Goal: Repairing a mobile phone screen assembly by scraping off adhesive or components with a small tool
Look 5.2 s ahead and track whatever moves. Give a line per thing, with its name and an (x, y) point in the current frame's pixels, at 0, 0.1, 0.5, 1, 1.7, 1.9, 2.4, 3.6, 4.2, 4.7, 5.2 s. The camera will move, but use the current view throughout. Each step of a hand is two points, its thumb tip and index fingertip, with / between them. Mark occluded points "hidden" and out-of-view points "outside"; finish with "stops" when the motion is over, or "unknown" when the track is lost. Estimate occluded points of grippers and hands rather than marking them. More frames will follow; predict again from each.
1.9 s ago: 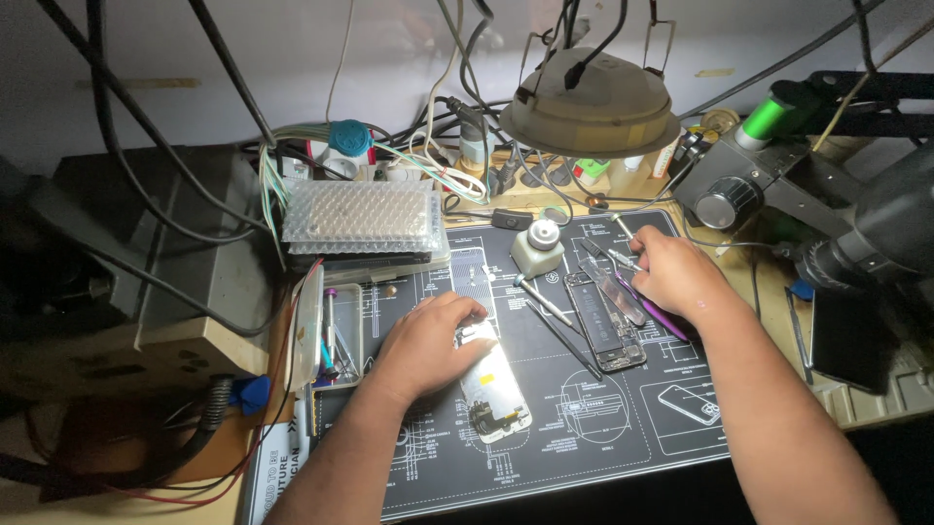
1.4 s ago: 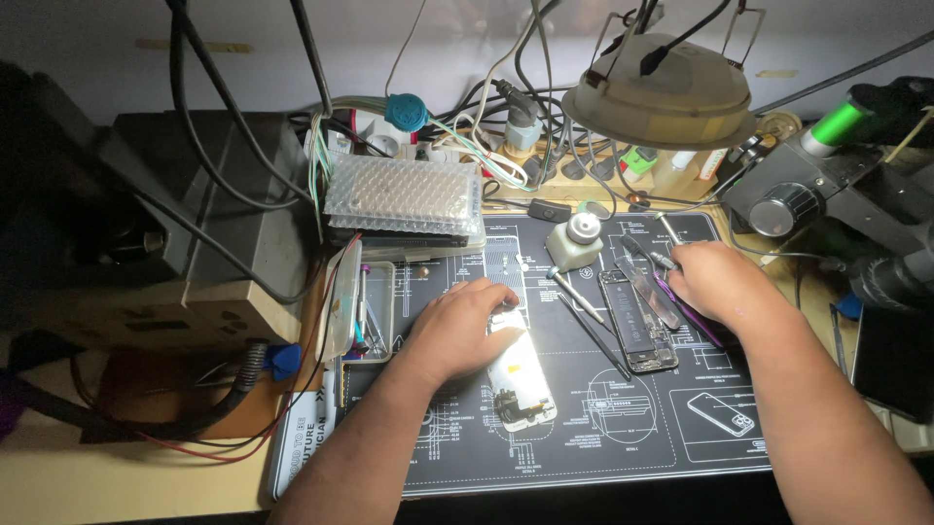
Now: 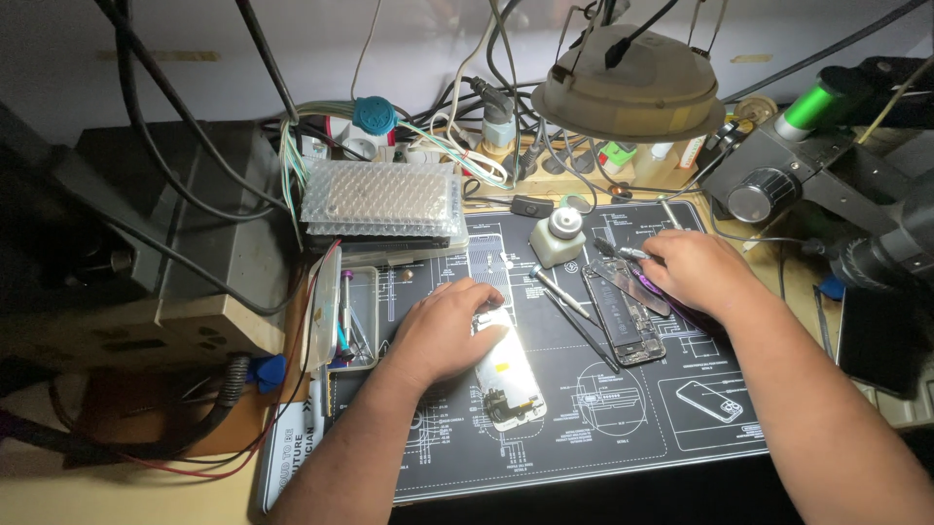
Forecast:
silver precision screwdriver: (638, 255) (638, 255) (647, 258) (593, 300) (780, 261) (796, 273) hidden (556, 287) (545, 290) (573, 272) (571, 279)
left hand: (496, 330)/(500, 304) (495, 330)/(499, 304) (493, 331)/(498, 305) (538, 315)/(537, 299) (526, 307)/(529, 287) (522, 305)/(525, 285) (522, 305)/(524, 285) (496, 270)/(504, 269) (503, 282)/(513, 277) (500, 345)/(460, 303) (502, 343)/(486, 300)
right hand: (646, 263)/(647, 256) (649, 263)/(647, 255) (673, 258)/(674, 260) (600, 323)/(608, 323) (778, 270)/(788, 273) (800, 288)/(788, 265) unknown

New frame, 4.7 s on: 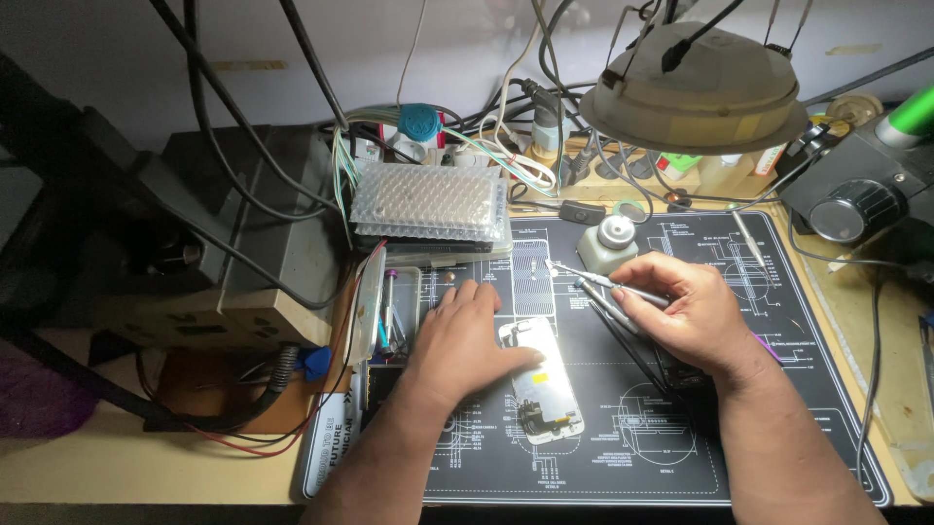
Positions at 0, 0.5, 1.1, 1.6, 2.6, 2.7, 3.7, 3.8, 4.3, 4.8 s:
silver precision screwdriver: (619, 287) (615, 296) (608, 279) (585, 304) (572, 313) (569, 312) (566, 313) (566, 311) (566, 311) (578, 301)
white phone screen assembly: (541, 381) (556, 386) stops
left hand: (536, 358)/(498, 311) (539, 356)/(526, 310) (536, 360)/(539, 322) (532, 359)/(531, 331) (531, 360)/(531, 331) (529, 356)/(532, 330) (533, 358)/(534, 325) stops
right hand: (618, 296)/(613, 280) (603, 300)/(593, 287) (597, 303)/(600, 232) (575, 323)/(569, 266) (581, 317)/(558, 277) (571, 325)/(554, 273) (565, 320)/(554, 285) (571, 318)/(556, 285) (570, 324)/(552, 283) (579, 322)/(576, 259)

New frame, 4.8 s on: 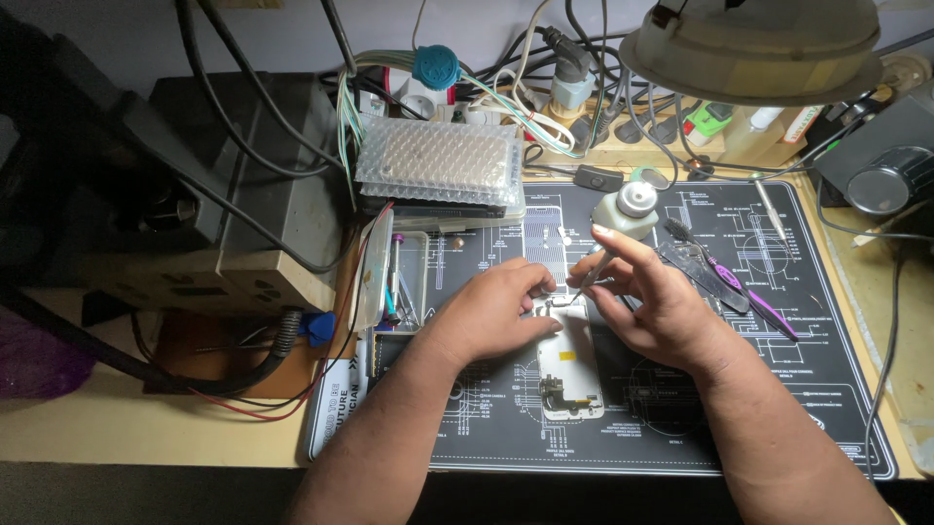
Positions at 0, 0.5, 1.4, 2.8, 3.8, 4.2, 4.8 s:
silver precision screwdriver: (595, 270) (593, 231) (595, 236) (549, 283) (560, 279) stops
left hand: (551, 325)/(551, 289) (561, 271)/(560, 247) (531, 258)/(539, 254) (528, 293)/(531, 297) (526, 288)/(531, 294) stops
right hand: (595, 292)/(597, 225) (585, 252)/(614, 185) (588, 258)/(609, 190) (554, 278)/(540, 265) (569, 279)/(560, 242) (567, 284)/(559, 243) (568, 294)/(564, 233)

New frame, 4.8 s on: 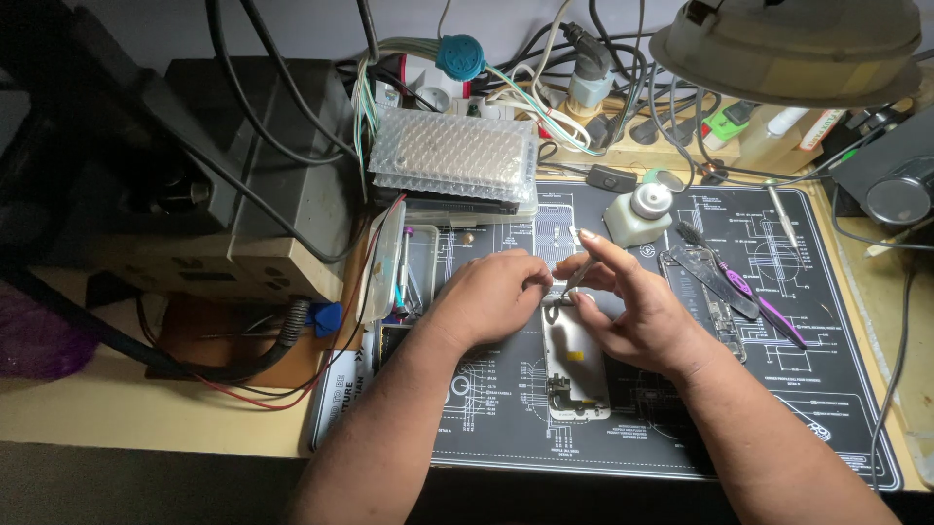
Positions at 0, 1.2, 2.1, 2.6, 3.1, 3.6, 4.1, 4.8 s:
silver precision screwdriver: (579, 274) (596, 262) (618, 243) (617, 247) (604, 257) (599, 263) (588, 281) (590, 277)
left hand: (534, 284)/(545, 292) (548, 293)/(557, 283) (541, 261)/(552, 256) (525, 253)/(537, 247) (528, 261)/(539, 259) (523, 255)/(531, 255) (526, 260)/(533, 258) (536, 271)/(539, 269)
right hand: (581, 293)/(581, 232) (588, 282)/(615, 216) (606, 263)/(649, 195) (605, 268)/(638, 198) (597, 283)/(615, 209) (597, 285)/(607, 213) (582, 285)/(572, 254) (595, 276)/(581, 249)

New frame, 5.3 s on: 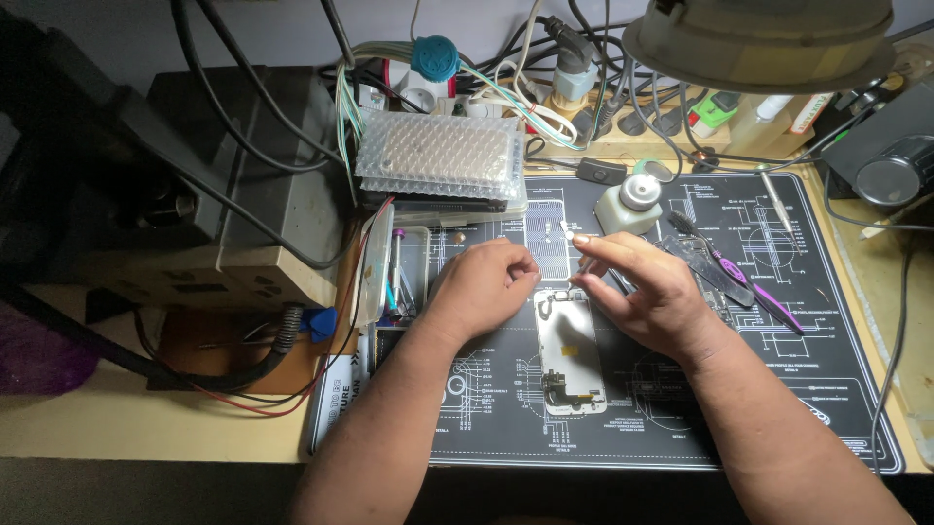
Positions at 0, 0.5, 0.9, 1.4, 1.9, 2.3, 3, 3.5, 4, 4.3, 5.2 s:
silver precision screwdriver: (582, 270) (583, 263) (584, 264) (600, 247) (601, 246) (606, 239) (609, 236) (610, 238) (596, 262) (579, 271) (582, 269)
left hand: (527, 276)/(533, 279) (518, 271)/(519, 263) (527, 272)/(529, 273) (535, 275)/(539, 269) (549, 271)/(555, 267) (528, 250)/(534, 245) (517, 249)/(544, 239) (507, 242)/(537, 241) (529, 264)/(534, 264) (534, 274)/(543, 275) (540, 283)/(544, 288)
right hand: (582, 275)/(575, 235) (581, 282)/(580, 228) (585, 282)/(582, 224) (593, 272)/(618, 203) (586, 266)/(624, 200) (593, 261)/(628, 192) (596, 262)/(628, 190) (598, 262)/(630, 189) (585, 283)/(601, 210) (581, 289)/(577, 229) (583, 287)/(576, 230)

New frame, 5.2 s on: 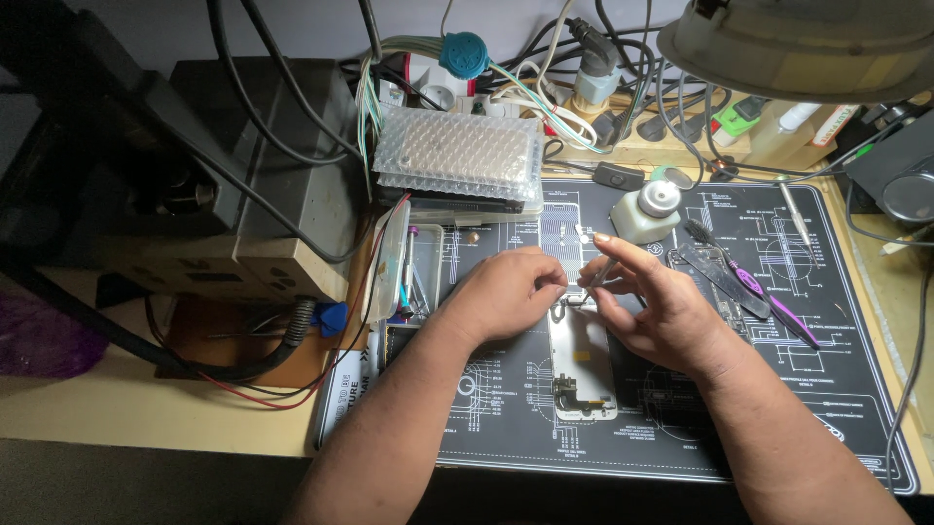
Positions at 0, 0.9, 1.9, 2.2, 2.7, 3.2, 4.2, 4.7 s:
silver precision screwdriver: (600, 274) (593, 289) (602, 279) (606, 275) (599, 277) (613, 269) (627, 246) (626, 247)
left hand: (555, 287)/(559, 292) (555, 288)/(561, 292) (556, 290)/(564, 293) (557, 279)/(565, 290) (556, 278)/(566, 289) (558, 280)/(567, 287) (545, 254)/(546, 254) (538, 241)/(546, 241)
right hand: (599, 293)/(597, 234) (597, 293)/(586, 265) (607, 287)/(601, 245) (604, 292)/(601, 237) (602, 293)/(594, 240) (610, 289)/(621, 218) (612, 270)/(647, 202) (612, 273)/(644, 202)

